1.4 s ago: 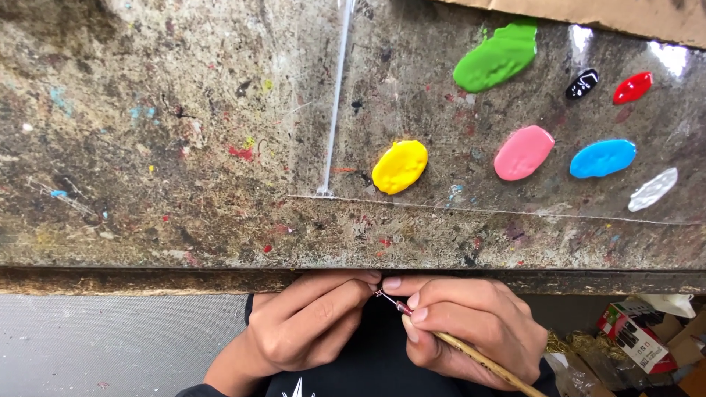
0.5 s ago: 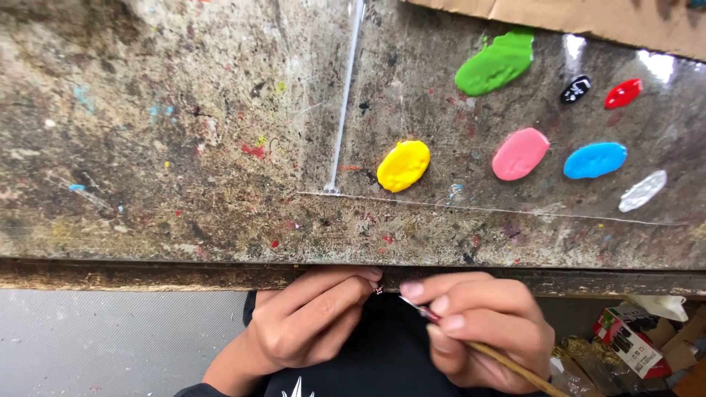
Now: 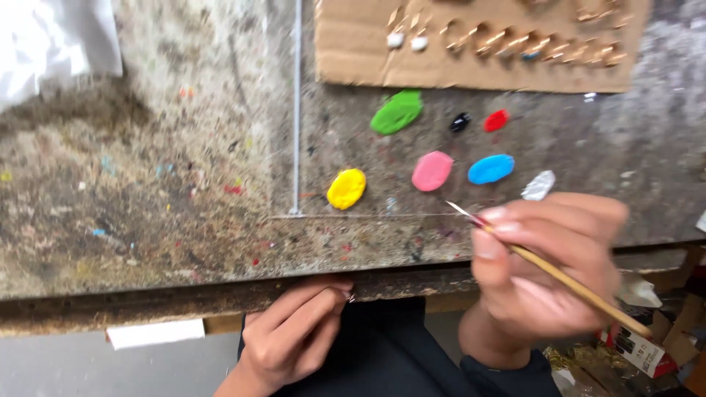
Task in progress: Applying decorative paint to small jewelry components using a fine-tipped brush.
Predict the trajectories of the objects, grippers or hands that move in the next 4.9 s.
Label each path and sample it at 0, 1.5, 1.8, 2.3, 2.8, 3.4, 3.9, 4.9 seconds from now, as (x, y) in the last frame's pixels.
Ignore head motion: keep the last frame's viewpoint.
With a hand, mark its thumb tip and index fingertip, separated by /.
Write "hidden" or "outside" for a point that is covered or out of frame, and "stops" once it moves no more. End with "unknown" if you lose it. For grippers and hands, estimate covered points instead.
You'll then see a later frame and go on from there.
fine-tipped wooden brush: (548, 268) (429, 325) (426, 324) (427, 324) (437, 326) (522, 277) (529, 249) (433, 329)
left hand: (336, 304)/(341, 297) (333, 299)/(343, 291) (332, 300)/(342, 290) (332, 301)/(342, 289) (333, 302)/(342, 291) (348, 308)/(350, 298) (351, 307)/(350, 299) (354, 301)/(345, 296)
right hand: (484, 228)/(502, 232) (379, 311)/(385, 311) (376, 309)/(383, 309) (376, 307)/(385, 310) (390, 314)/(399, 309) (459, 236)/(479, 241) (471, 205)/(481, 216) (385, 312)/(392, 310)

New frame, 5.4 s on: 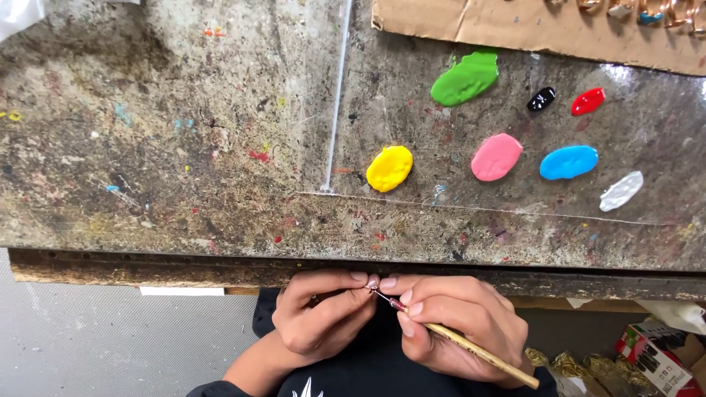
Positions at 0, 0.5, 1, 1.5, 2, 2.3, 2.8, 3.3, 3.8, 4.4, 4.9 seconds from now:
fine-tipped wooden brush: (459, 341) (457, 340) (457, 339) (455, 338) (488, 368) (625, 304) (631, 278) (469, 353) (457, 340) stops
right hand: (403, 313)/(412, 313) (403, 313)/(411, 314) (402, 312)/(411, 314) (402, 312)/(411, 313) (448, 346)/(468, 339) (539, 241)/(562, 250) (555, 216)/(569, 222) (415, 328)/(426, 324) (402, 313)/(413, 316) stops

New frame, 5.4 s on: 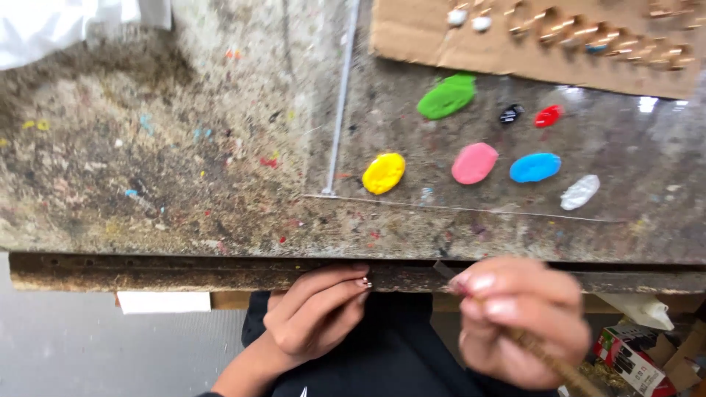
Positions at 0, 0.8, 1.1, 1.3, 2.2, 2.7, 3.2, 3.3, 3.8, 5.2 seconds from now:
fine-tipped wooden brush: (526, 342) (594, 259) (459, 350) (447, 336) (427, 329) (423, 328) (418, 328) (418, 328) (415, 327) (434, 337)
small gold ring: (365, 283) (361, 289) (361, 287) (361, 285) (358, 286) (357, 286) (356, 286) (356, 286) (355, 287) (357, 295)
left hand: (366, 292)/(362, 282) (349, 292)/(355, 286) (351, 293)/(354, 285) (349, 294)/(351, 284) (346, 299)/(351, 282) (345, 299)/(350, 282) (344, 300)/(349, 283) (343, 301)/(348, 282) (343, 301)/(348, 282) (340, 299)/(349, 294)
right hand: (470, 306)/(487, 306) (519, 211)/(536, 218) (413, 335)/(416, 330) (393, 309)/(401, 314) (379, 306)/(389, 306) (377, 308)/(389, 306) (376, 311)/(387, 305) (376, 311)/(387, 306) (376, 310)/(387, 306) (401, 302)/(395, 299)

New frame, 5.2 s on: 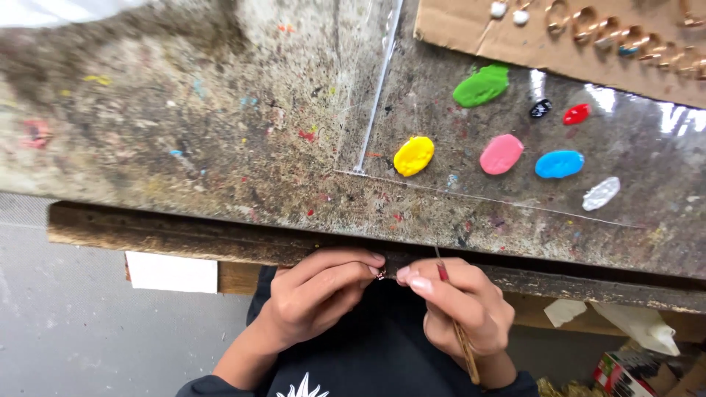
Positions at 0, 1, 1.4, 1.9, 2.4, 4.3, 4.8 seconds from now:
fine-tipped wooden brush: (457, 320) (487, 355) (512, 376) (509, 378) (462, 317) outside outside
small gold ring: (381, 275) (404, 317) (397, 346) (507, 106) outside outside outside
left hand: (363, 278)/(373, 274) (394, 316)/(397, 307) (411, 348)/(405, 352) outside outside unknown
right hand: (424, 285)/(420, 280) (437, 338)/(450, 330) (454, 360)/(477, 360) (468, 361)/(480, 359) (450, 337)/(445, 328) outside outside

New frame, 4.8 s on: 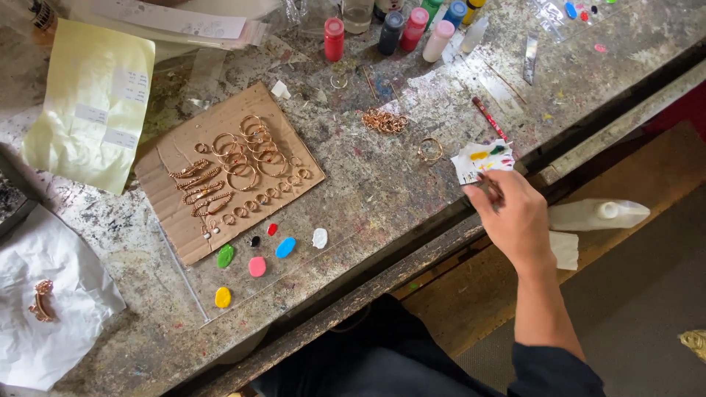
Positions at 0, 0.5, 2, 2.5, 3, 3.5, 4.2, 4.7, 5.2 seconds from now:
fine-tipped wooden brush: (491, 187) hidden hidden (287, 279) (251, 236) (250, 236) (286, 338) stops
gold bangle with white ornaments: (430, 150) (425, 162) (295, 347) (282, 347) (277, 342) (277, 341) (281, 338) stops
right hand: (467, 192)/(486, 180) (429, 170)/(428, 164) (323, 324)/(300, 302) (271, 274)/(271, 267) (231, 244)/(240, 238) (231, 243)/(239, 239) (265, 341)/(272, 338) stops

